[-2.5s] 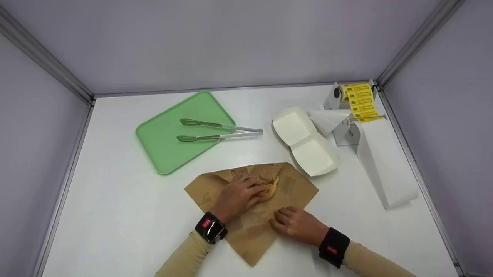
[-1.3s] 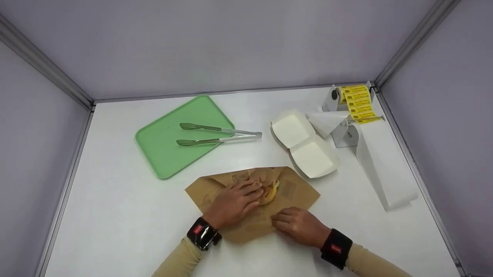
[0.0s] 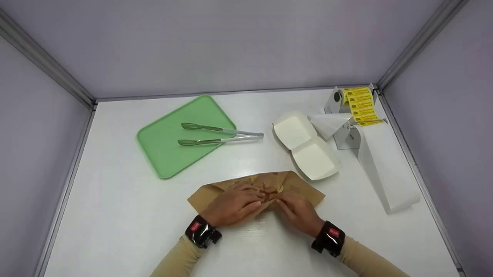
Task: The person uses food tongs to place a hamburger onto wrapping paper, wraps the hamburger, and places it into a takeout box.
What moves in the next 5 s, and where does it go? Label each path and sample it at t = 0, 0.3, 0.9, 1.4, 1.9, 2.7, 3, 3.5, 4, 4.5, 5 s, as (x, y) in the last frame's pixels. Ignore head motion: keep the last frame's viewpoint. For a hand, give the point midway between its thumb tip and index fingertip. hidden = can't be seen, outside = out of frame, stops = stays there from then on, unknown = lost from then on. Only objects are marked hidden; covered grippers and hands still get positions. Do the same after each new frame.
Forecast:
left hand: (262, 200) (259, 199) (260, 193) (255, 184) (256, 177) (257, 169) (254, 172) (263, 189) (264, 191) (267, 193) (265, 196)
right hand: (275, 199) (276, 194) (277, 193) (276, 191) (273, 184) (266, 193) (267, 192) (266, 191) (265, 194) (301, 185) (307, 189)

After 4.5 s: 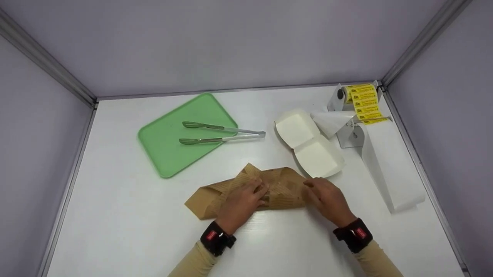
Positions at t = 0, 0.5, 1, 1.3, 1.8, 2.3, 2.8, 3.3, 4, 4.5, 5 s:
brown wrapping paper: (255, 192) (256, 194) (255, 194) (255, 194) (255, 194) (253, 194) (249, 196) (248, 195) (247, 195) stops
left hand: (268, 192) (267, 195) (267, 195) (268, 196) (266, 196) (267, 196) (267, 196) (268, 195) (264, 195) (244, 190) (203, 187)
right hand: (304, 185) (310, 188) (311, 196) (312, 202) (310, 197) (298, 190) (277, 178) (264, 185) (261, 188) (254, 198) (255, 198)

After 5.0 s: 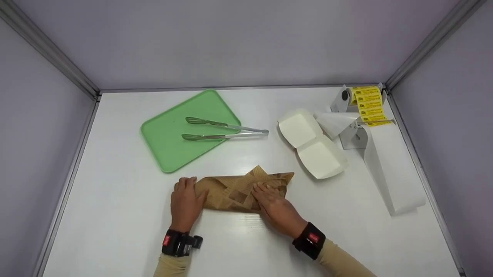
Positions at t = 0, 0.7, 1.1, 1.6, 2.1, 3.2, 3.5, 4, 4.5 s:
brown wrapping paper: (246, 192) (246, 192) (246, 192) (248, 192) (249, 192) (264, 190) (268, 192) stops
left hand: (204, 183) (203, 193) (202, 193) (203, 189) (207, 184) (256, 179) (270, 181) (280, 183) (275, 188)

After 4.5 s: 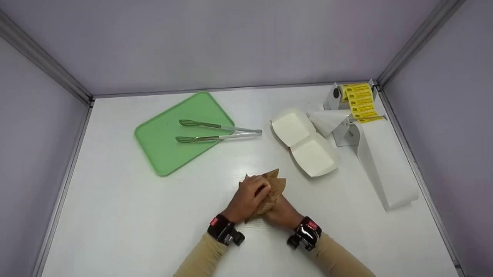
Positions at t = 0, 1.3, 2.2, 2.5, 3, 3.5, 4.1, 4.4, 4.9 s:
brown wrapping paper: (262, 193) (263, 201) (261, 201) stops
left hand: (270, 187) (273, 198) (267, 197) (265, 201) (268, 204) stops
right hand: (257, 198) (272, 203) (268, 205) (265, 204) (268, 203) (304, 180) (350, 144) (362, 135) (371, 126)

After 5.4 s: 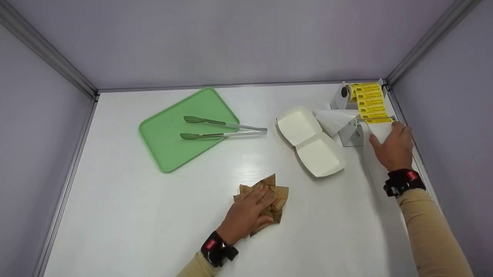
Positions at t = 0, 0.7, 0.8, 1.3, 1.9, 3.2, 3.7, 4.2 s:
yellow sticker label: hidden hidden hidden hidden hidden (377, 127) (377, 126) (393, 130)
right hand: (381, 129) (373, 128) (369, 128) (365, 128) (364, 125) (370, 132) (378, 130) (397, 127)

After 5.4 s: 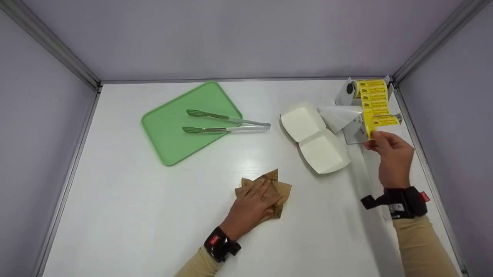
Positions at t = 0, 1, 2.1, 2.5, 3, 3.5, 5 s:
yellow sticker label: (369, 125) (284, 183) (282, 187) (278, 186) (273, 183) (268, 179) (270, 185)
left hand: (278, 201) (272, 190) (274, 198) (272, 195) (269, 191) (267, 189) (257, 197)
right hand: (371, 132) (290, 177) (286, 185) (284, 183) (276, 185) (271, 187) (267, 193)

